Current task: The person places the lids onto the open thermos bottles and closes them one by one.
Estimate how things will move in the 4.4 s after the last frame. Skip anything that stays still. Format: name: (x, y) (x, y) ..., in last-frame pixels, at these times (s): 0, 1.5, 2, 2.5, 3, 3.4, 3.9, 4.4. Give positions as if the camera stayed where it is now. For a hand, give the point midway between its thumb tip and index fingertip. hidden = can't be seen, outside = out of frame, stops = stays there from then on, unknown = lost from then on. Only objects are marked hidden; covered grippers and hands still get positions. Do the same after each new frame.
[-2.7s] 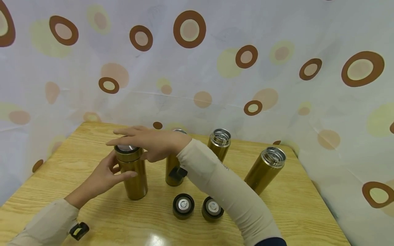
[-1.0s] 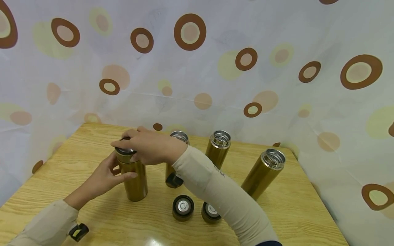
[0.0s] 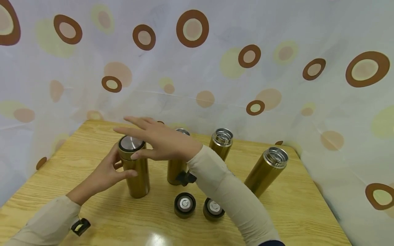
left hand: (140, 152) (163, 133) (186, 139) (186, 140) (186, 144) stops
right hand: (132, 143) (265, 149) (267, 165) (261, 171) (259, 176) (255, 177) (226, 181) (197, 195)

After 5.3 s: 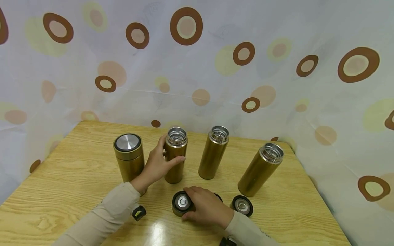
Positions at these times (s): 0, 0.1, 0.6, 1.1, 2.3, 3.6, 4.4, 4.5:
gold thermos lid with silver top: (182, 203) (182, 203) (182, 203) (183, 203) (188, 187) (197, 168) (201, 155) (201, 154)
right hand: (187, 200) (187, 200) (187, 201) (188, 201) (192, 183) (202, 163) (207, 150) (207, 148)

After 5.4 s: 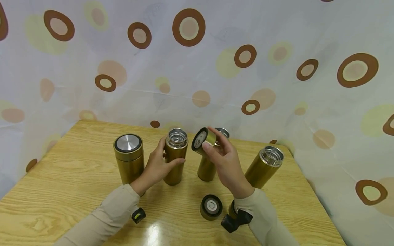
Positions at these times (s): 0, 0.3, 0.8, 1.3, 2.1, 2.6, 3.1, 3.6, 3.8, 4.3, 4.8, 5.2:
gold thermos lid with silver top: (204, 141) (202, 139) (193, 131) (186, 128) (175, 132) (175, 136) stops
right hand: (211, 136) (208, 132) (195, 125) (187, 125) (176, 132) (175, 135) stops

